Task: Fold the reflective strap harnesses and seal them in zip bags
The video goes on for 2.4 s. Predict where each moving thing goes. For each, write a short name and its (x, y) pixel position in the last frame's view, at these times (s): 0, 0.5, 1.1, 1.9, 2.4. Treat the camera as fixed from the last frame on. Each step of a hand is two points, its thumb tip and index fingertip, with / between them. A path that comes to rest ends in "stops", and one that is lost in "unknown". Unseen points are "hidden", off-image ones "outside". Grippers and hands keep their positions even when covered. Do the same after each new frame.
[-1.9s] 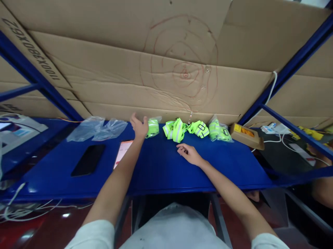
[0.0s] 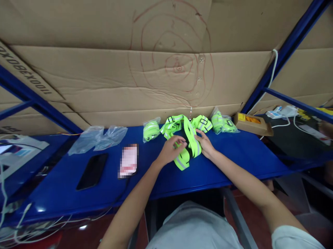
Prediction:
green reflective strap harness with black buckle: (183, 138) (182, 134) (178, 134) (179, 136) (178, 131)
left hand: (186, 144)/(186, 142) (180, 153)/(185, 147) (182, 150)/(180, 145) (180, 152)/(178, 151) (157, 135)/(149, 136)
right hand: (194, 135)/(194, 129) (200, 136)/(194, 127) (184, 154)/(182, 140) (184, 151)/(186, 142) (198, 137)/(196, 131)

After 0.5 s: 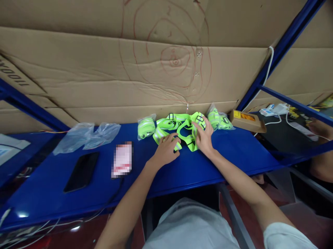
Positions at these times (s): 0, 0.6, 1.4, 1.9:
left hand: (176, 151)/(181, 145) (178, 149)/(176, 143) (177, 150)/(175, 149) (152, 133)/(144, 133)
right hand: (197, 134)/(191, 125) (181, 152)/(179, 138) (181, 149)/(183, 140) (195, 135)/(193, 129)

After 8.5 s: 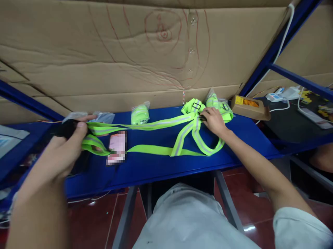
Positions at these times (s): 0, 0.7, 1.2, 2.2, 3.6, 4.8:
green reflective strap harness with black buckle: (180, 131) (179, 140) (182, 145) (181, 140) (176, 125) (173, 125)
left hand: (96, 121)/(97, 117) (70, 122)/(78, 120) (171, 135)/(179, 122) (174, 111)/(178, 96) (166, 83)/(170, 89) (176, 95)/(173, 86)
right hand: (203, 119)/(199, 117) (274, 103)/(270, 97) (192, 128)/(180, 117) (187, 107)/(167, 85) (174, 87)/(174, 94) (172, 87)/(171, 88)

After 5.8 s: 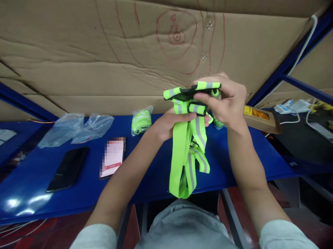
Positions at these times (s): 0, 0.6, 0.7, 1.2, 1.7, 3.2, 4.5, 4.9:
green reflective strap harness with black buckle: (188, 137) (182, 129) (184, 128) (190, 114) (184, 119) (153, 85) (152, 80) (149, 78)
left hand: (197, 112)/(205, 107) (186, 110)/(186, 87) (189, 114)/(184, 80) (198, 120)/(204, 114) (191, 111)/(198, 110) unknown
right hand: (196, 94)/(194, 83) (209, 102)/(199, 67) (193, 109)/(189, 94) (194, 92)/(193, 85) (194, 120)/(183, 94) (171, 108)/(173, 107) (190, 96)/(192, 91) (188, 95)/(188, 91)

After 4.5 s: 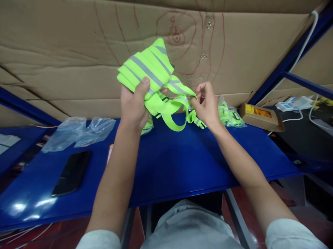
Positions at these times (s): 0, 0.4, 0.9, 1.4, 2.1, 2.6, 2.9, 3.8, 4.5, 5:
green reflective strap harness with black buckle: (153, 82) (150, 80) (146, 79) (166, 94) (188, 111) (191, 116) (183, 116) (182, 110) (189, 100) (181, 107)
left hand: (148, 75)/(136, 55) (145, 75)/(125, 56) (135, 70)/(126, 57) unknown
right hand: (191, 97)/(194, 91) (190, 95)/(189, 92) (199, 87)/(200, 84) (190, 104)/(187, 106) (189, 93)/(189, 83) (190, 106)/(189, 95) (207, 112)/(193, 94) (176, 113)/(181, 90) (187, 97)/(196, 79) (185, 119)/(183, 95)

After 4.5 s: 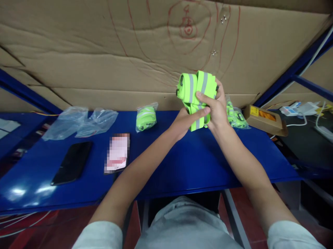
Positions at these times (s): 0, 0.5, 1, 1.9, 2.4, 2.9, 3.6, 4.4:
green reflective strap harness with black buckle: (197, 97) (189, 104) (181, 90) (189, 98) (203, 125) (207, 122) (202, 144) (194, 141)
empty clear zip bag: (98, 122) (98, 122) (98, 122) (98, 122) (98, 122) (100, 117) (174, 145) (172, 154)
left hand: (210, 105)/(207, 98) (199, 124)/(196, 119) (178, 72)/(195, 80) (182, 109)/(192, 74) (145, 130)/(149, 107) (112, 117)/(106, 119) (185, 160)/(185, 137) (170, 159)/(170, 153)
right hand: (195, 94)/(206, 76) (193, 116)/(192, 91) (193, 101)/(179, 91) (192, 104)/(188, 90) (197, 130)/(200, 121) (203, 128)/(203, 121) (208, 150)/(197, 139) (197, 144)/(191, 139)

